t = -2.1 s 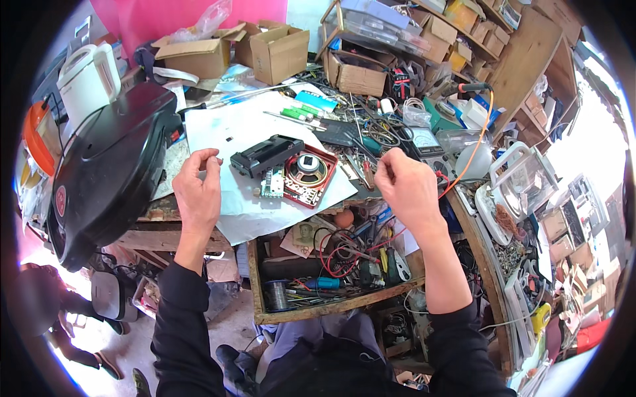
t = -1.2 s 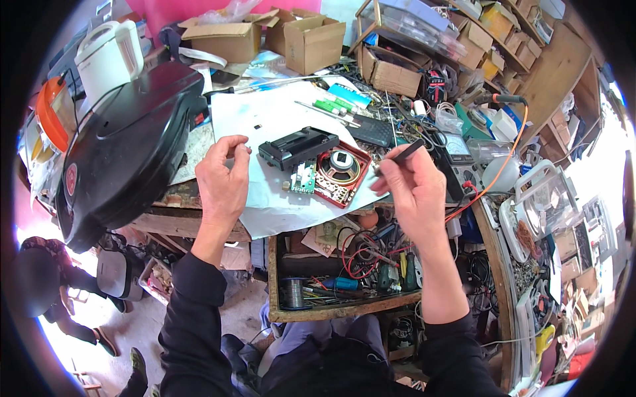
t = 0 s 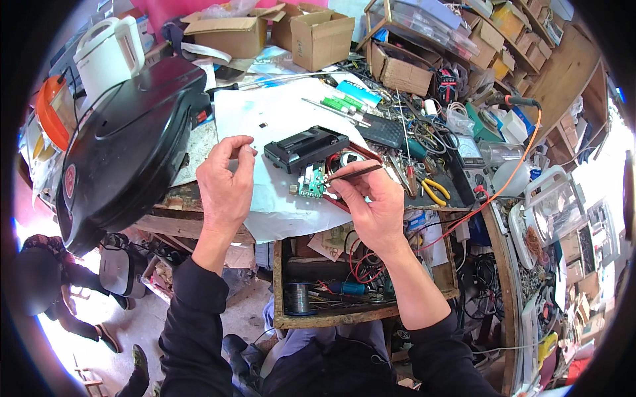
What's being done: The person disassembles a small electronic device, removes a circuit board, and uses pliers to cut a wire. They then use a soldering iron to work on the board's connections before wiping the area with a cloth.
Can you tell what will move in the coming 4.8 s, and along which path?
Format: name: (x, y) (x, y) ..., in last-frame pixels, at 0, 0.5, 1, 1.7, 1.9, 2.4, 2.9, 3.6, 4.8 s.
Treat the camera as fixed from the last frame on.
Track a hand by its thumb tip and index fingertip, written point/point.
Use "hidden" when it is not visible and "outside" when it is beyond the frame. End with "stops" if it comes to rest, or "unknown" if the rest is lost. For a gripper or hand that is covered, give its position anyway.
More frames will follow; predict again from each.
dark metal tweezers: (355, 174) (360, 170) (382, 154) (409, 159) (406, 156) (405, 158) (385, 160) (415, 162) (373, 182)
left hand: (246, 149)/(248, 142) (248, 149)/(250, 143) (248, 148)/(249, 141) (245, 151)/(243, 142) (247, 153)/(244, 144) (357, 241)/(364, 229) (372, 262)/(375, 253) (303, 212)/(295, 194) (305, 205)/(288, 182)
right hand: (335, 184)/(340, 176) (339, 180)/(343, 170) (362, 157)/(369, 152) (390, 158)/(397, 156) (389, 156)/(395, 155) (389, 161)/(396, 158) (368, 165)/(370, 158) (397, 159)/(398, 154) (358, 186)/(357, 176)

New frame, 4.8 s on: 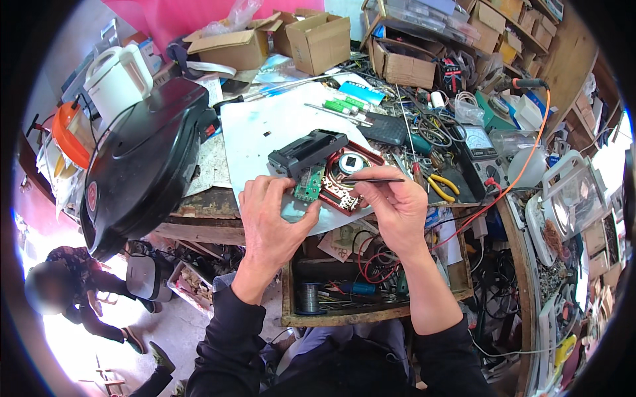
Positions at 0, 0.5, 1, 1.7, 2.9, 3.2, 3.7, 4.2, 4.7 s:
dark metal tweezers: (374, 181) (451, 140) hidden hidden hidden hidden (415, 156) (457, 189) (402, 203)
left hand: (311, 207)/(293, 186) (314, 201)/(294, 180) (313, 194)/(293, 177) (312, 196)/(292, 177) (316, 196)/(294, 179) (314, 196)/(291, 179) (317, 196)/(293, 177) (316, 196)/(291, 182) (314, 201)/(296, 181)
right hand: (359, 186)/(357, 176) (446, 149)/(441, 153) (433, 165)/(438, 162) (436, 162)/(438, 159) (425, 213)/(429, 211) (410, 168)/(411, 168) (417, 166)/(422, 148) (452, 188)/(449, 182) (384, 210)/(385, 199)

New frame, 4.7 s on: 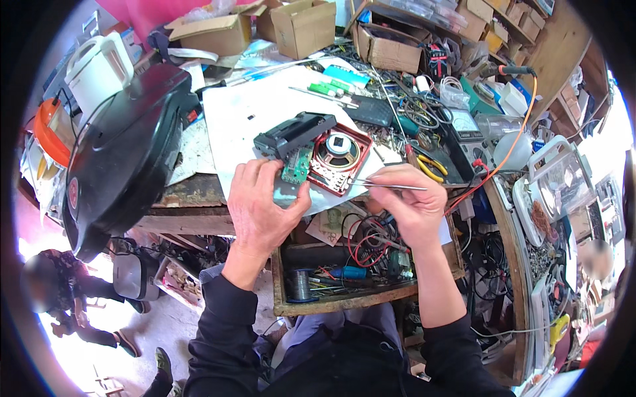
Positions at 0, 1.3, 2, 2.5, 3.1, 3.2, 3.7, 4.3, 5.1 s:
dark metal tweezers: (392, 185) (335, 165) (332, 168) (330, 168) (331, 168) (330, 168) (333, 158) (330, 170) (327, 170)
right hand: (373, 192)/(375, 181) (318, 174)/(322, 165) (318, 177)/(320, 168) (318, 175)/(320, 167) (318, 176)/(321, 168) (317, 174)/(321, 168) (318, 170)/(321, 165) (317, 175)/(320, 167) (315, 174)/(318, 168)

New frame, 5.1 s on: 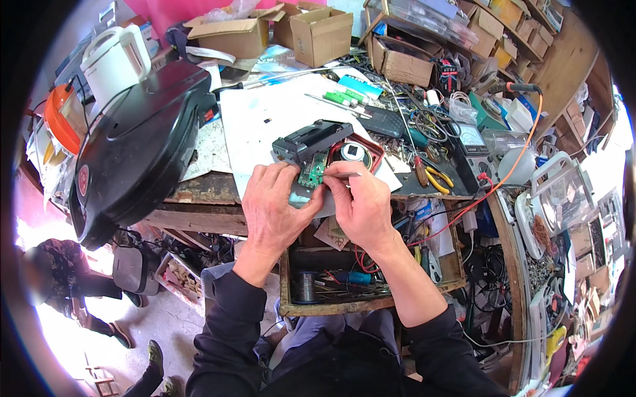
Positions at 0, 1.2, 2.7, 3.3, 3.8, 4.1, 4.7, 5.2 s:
dark metal tweezers: (341, 176) (342, 170) (343, 186) (344, 183) (345, 181) (345, 179) (347, 173) (347, 164)

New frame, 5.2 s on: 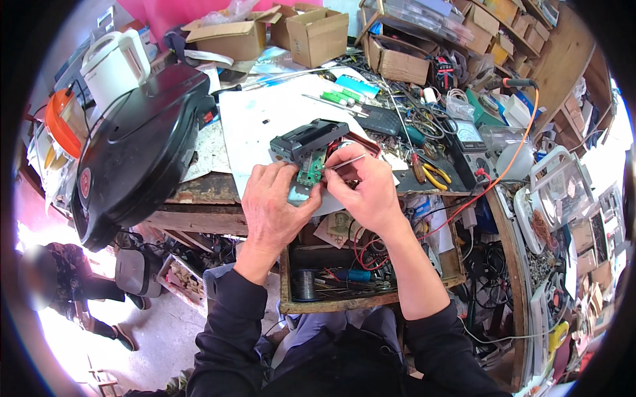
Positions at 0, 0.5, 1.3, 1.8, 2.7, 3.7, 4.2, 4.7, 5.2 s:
dark metal tweezers: (345, 163) (343, 162) (341, 156) (337, 150) (352, 178) (334, 173) stops

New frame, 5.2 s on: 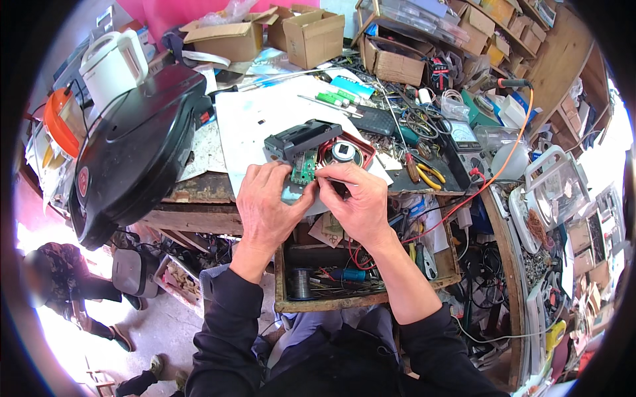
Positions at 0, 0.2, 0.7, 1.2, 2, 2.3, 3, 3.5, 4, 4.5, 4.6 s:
dark metal tweezers: (328, 172) (327, 172) (335, 176) (410, 158) (437, 249) (435, 252) hidden hidden hidden hidden hidden
left hand: (308, 186)/(290, 169) (307, 186)/(289, 169) (307, 186)/(290, 169) (309, 181)/(285, 165) (257, 164)/(265, 168) (258, 165)/(265, 167) (225, 178)/(237, 162) (362, 345)/(369, 335) (299, 339)/(300, 335) (336, 352)/(338, 347) (356, 353)/(358, 348)
right hand: (321, 183)/(321, 172) (321, 182)/(320, 172) (320, 181)/(321, 169) (388, 158)/(390, 150) (424, 252)/(424, 249) (426, 252)/(426, 251) (412, 345)/(413, 341) (507, 312)/(514, 314) (507, 307)/(515, 310) (502, 306)/(513, 308) (497, 306)/(510, 307)

